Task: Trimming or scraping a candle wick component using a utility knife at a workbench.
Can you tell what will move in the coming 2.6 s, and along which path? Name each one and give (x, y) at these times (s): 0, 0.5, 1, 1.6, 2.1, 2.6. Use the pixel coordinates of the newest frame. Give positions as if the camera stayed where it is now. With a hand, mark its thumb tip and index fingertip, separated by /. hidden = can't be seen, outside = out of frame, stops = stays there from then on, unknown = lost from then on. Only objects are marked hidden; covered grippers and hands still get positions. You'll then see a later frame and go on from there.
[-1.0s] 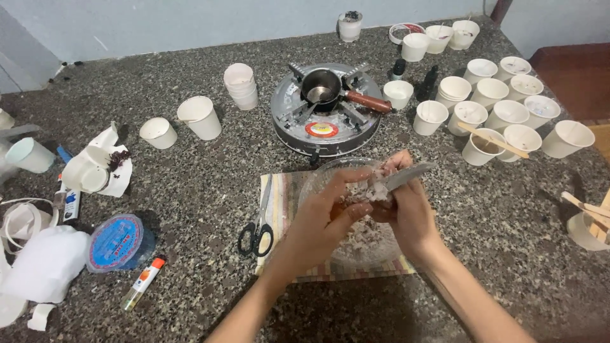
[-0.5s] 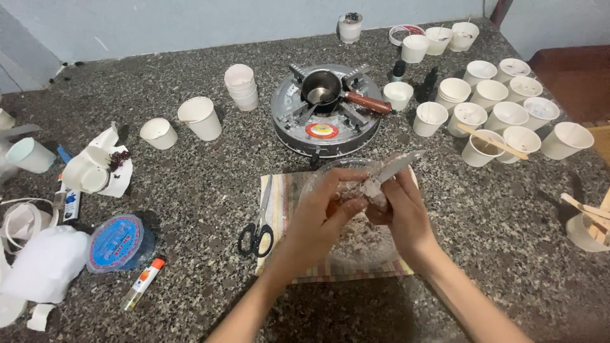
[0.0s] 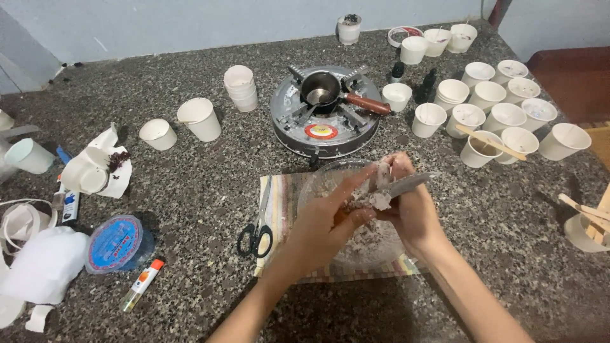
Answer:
knife with orange-brown handle: (389, 191) (390, 191) (376, 182) (387, 198) (376, 182) (389, 200)
left hand: (372, 214)/(372, 169) (370, 210)/(371, 166) (362, 203)/(364, 181) (370, 215)/(371, 170) (358, 203)/(362, 178) (374, 217)/(375, 172)
right hand: (396, 152)/(374, 172) (383, 162)/(386, 178) (374, 178)/(376, 183) (390, 158)/(386, 174) (375, 184)/(376, 189) (389, 159)/(380, 160)

